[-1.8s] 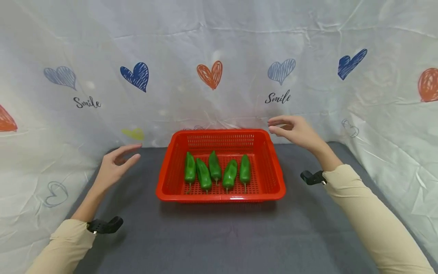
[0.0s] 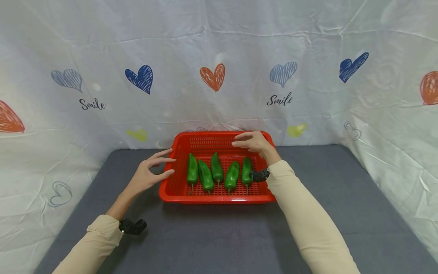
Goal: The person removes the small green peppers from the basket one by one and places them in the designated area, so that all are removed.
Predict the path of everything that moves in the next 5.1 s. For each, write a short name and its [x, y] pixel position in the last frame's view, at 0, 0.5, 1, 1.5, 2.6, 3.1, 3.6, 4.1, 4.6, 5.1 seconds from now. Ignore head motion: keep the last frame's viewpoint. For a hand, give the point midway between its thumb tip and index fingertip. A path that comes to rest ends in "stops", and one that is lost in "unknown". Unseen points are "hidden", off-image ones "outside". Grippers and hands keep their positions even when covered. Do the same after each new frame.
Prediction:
small green pepper: [247, 172] [247, 172] [247, 172] [245, 174] [238, 176] [236, 176] [236, 169] [237, 157] [240, 152] [248, 153]
right hand: [232, 142] [233, 146] [233, 152] [232, 155] [232, 159] [231, 161] [231, 153] [232, 141] [235, 134] [243, 133]

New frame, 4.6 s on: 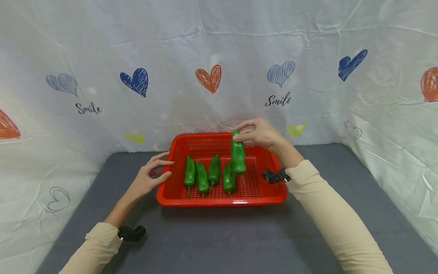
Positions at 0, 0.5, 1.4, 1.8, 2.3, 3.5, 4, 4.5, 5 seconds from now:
small green pepper: [238, 154] [246, 155] [272, 151] [285, 148] [292, 149] [291, 160] [288, 164] stops
right hand: [233, 135] [241, 135] [272, 131] [285, 128] [290, 131] [286, 143] [284, 147] [283, 149] [286, 151]

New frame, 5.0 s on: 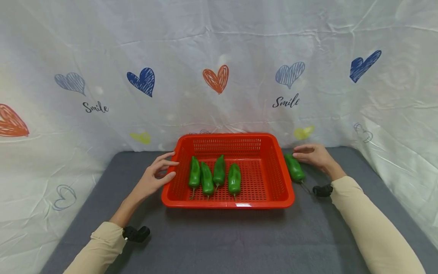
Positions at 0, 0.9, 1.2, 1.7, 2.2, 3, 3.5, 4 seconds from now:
right hand: [293, 153] [297, 141] [291, 135] [273, 128] [255, 125] [231, 131] [225, 141] [224, 149]

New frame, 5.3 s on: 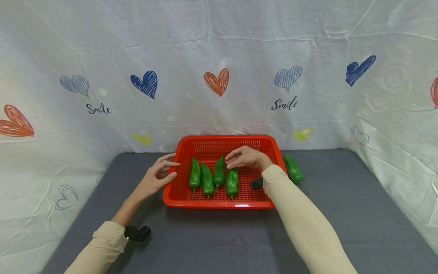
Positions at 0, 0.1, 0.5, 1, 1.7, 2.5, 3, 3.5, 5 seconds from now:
small green pepper: [232, 181] [231, 181] [231, 181] [229, 179] [227, 169] [228, 152] [232, 147] [241, 144] [288, 143]
right hand: [225, 164] [225, 163] [224, 163] [223, 166] [222, 155] [224, 137] [228, 132] [237, 129] [284, 128]

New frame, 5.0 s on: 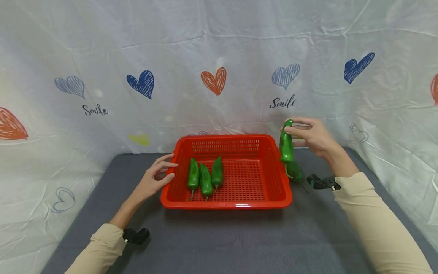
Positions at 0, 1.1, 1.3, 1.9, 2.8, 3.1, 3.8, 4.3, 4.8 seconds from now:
small green pepper: [287, 142] [308, 160] [308, 161] [305, 165] stops
right hand: [283, 127] [304, 143] [304, 145] [301, 149] [306, 147] [306, 143] [287, 134] [266, 129] [247, 130]

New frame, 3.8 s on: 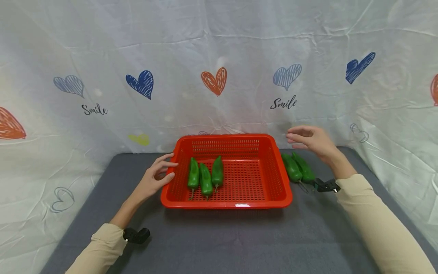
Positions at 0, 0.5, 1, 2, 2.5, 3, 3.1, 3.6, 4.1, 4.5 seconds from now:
right hand: [287, 134] [267, 130] [248, 130] [229, 138] [223, 141] [217, 147] [216, 149] [217, 154] [216, 156] [213, 158]

